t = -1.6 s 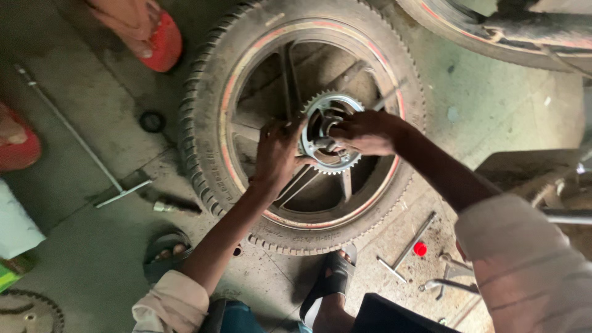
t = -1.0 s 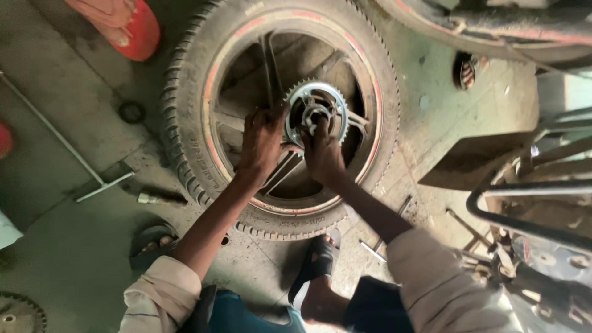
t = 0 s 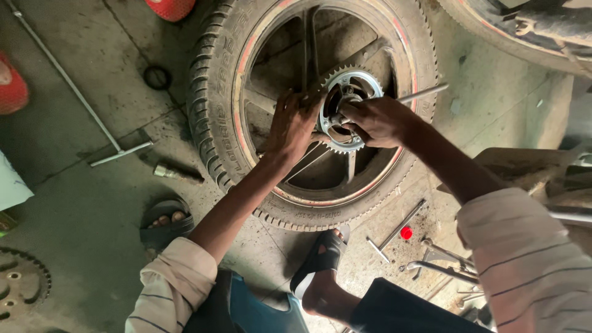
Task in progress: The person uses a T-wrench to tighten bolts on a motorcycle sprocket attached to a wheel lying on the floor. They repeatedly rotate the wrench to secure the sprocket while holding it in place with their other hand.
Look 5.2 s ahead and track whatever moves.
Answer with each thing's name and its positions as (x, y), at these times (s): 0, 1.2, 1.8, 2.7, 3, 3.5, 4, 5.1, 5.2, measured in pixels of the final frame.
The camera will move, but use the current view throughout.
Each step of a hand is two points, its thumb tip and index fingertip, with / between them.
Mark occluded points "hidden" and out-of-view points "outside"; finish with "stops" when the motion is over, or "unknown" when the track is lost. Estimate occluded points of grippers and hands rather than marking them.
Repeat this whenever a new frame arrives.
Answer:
steel sliding T-handle socket wrench: (388, 104) (359, 119) (387, 94) (377, 117) (386, 115) (385, 109) (390, 114) (347, 156) (347, 151)
left hand: (326, 146)/(323, 89) (325, 140)/(322, 86) (326, 142)/(324, 87) (327, 140)/(323, 85) (325, 140)/(323, 83) (326, 142)/(322, 84) (322, 131)/(325, 85) (323, 140)/(324, 91) (326, 141)/(322, 87)
right hand: (348, 130)/(344, 113) (351, 119)/(355, 105) (351, 125)/(339, 113) (364, 122)/(368, 113) (347, 130)/(341, 106) (334, 131)/(338, 110) (380, 122)/(384, 114) (344, 177)/(339, 187) (347, 168)/(343, 178)

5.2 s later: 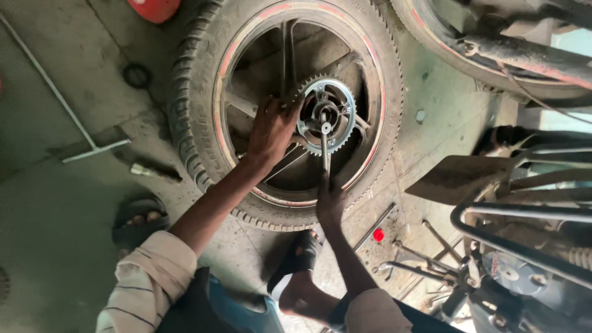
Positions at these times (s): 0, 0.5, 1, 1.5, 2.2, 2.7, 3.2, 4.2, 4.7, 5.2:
steel sliding T-handle socket wrench: (326, 155) (344, 153) (340, 129) (356, 93) (354, 101) (357, 120) (347, 114) (359, 110) (372, 93) (372, 144)
left hand: (305, 145)/(301, 93) (290, 119)/(301, 93) (302, 139)/(304, 96) (289, 123)/(304, 93) (294, 142)/(297, 98) (284, 142)/(282, 96) (281, 146)/(278, 101) (298, 148)/(293, 90) (296, 146)/(290, 90) (290, 140)/(294, 92)
right hand: (325, 172)/(322, 181) (338, 128)/(349, 116) (337, 138)/(329, 129) (332, 135)/(320, 123) (334, 132)/(337, 111) (326, 132)/(331, 110) (313, 138)/(323, 108) (354, 114)/(359, 103) (325, 94)/(327, 88) (365, 107)/(380, 88)

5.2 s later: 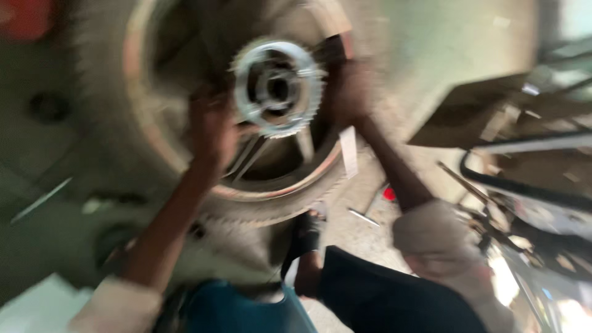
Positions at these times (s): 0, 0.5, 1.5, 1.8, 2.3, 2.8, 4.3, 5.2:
steel sliding T-handle socket wrench: (342, 106) (350, 53) (325, 70) (342, 60) (326, 78) (334, 70) (339, 32) (344, 57)
left hand: (252, 126)/(235, 73) (263, 134)/(236, 72) (260, 129)/(232, 68) (245, 113)/(234, 65) (264, 128)/(234, 69) (261, 132)/(232, 70) stops
right hand: (323, 66)/(335, 40) (333, 82)/(306, 62) (323, 72)/(321, 52) (315, 79)/(321, 79) (301, 62)/(308, 54) (308, 75)/(306, 66) (311, 79)/(316, 77) (312, 79)/(313, 84)

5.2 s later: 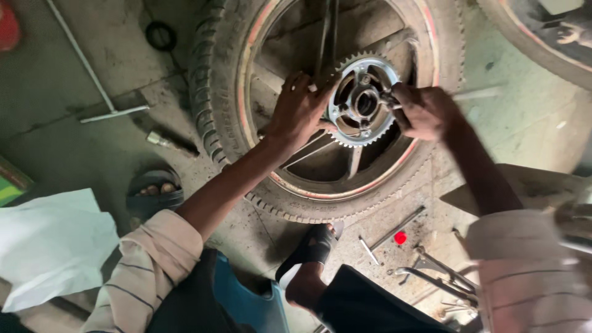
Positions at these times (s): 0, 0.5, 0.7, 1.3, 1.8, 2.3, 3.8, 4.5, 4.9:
steel sliding T-handle socket wrench: (435, 98) (403, 103) (386, 149) (435, 94) (394, 152) (442, 98) (422, 138) (431, 94) (432, 94)
right hand: (396, 105)/(393, 110) (387, 105)/(392, 101) (400, 82)/(403, 81) (403, 107)/(404, 96) (401, 92)/(417, 90) (402, 119)/(396, 106) (414, 92)/(420, 90) (401, 109)/(400, 95) (405, 111)/(400, 91)

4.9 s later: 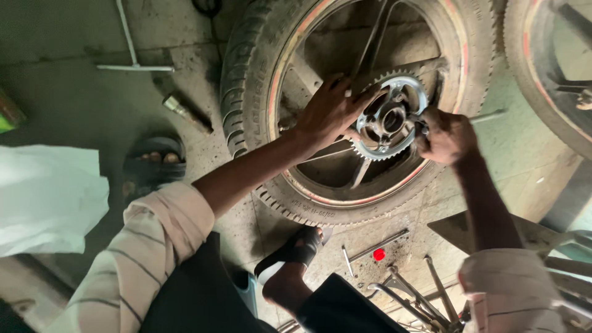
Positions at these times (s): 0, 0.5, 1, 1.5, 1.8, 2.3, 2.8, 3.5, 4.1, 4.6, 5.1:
steel sliding T-handle socket wrench: (453, 123) (443, 125) (431, 161) (460, 125) (461, 105) (409, 165) (462, 135) (456, 109) (430, 158) (435, 122) (423, 145)
right hand: (423, 133)/(423, 112) (414, 117)/(417, 112) (439, 136)/(451, 122) (424, 131)/(414, 120) (429, 124)/(418, 114) (421, 115)/(421, 117) (422, 132)/(430, 123) (427, 131)/(419, 114) (448, 116)/(451, 115) (433, 130)/(432, 122) (416, 124)/(420, 124)

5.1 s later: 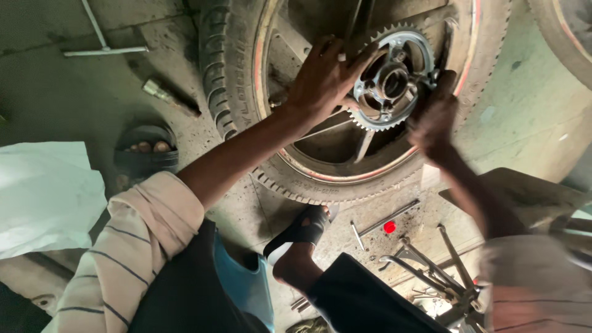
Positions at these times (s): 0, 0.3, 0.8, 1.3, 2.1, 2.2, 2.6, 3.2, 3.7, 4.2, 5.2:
steel sliding T-handle socket wrench: (431, 111) (414, 140) (470, 77) (452, 88) (450, 85) (461, 93) (471, 73) (462, 84) (438, 107) (422, 113) (414, 117)
left hand: (360, 110)/(377, 42) (354, 113)/(374, 41) (352, 111)/(371, 42) (352, 111)/(374, 41) (352, 114)/(375, 43) (353, 113)/(377, 39) (351, 113)/(373, 41) (352, 116)/(374, 45) (349, 113)/(369, 45) (345, 113)/(365, 47) (340, 114)/(361, 43)
right hand: (421, 88)/(426, 88) (447, 82)/(445, 81) (422, 92)/(421, 78) (424, 84)/(421, 83) (432, 80)/(444, 67) (425, 92)/(433, 61) (420, 89)/(417, 67) (465, 86)/(473, 87) (442, 116)/(443, 128) (423, 130)/(416, 143) (417, 144)/(417, 155)

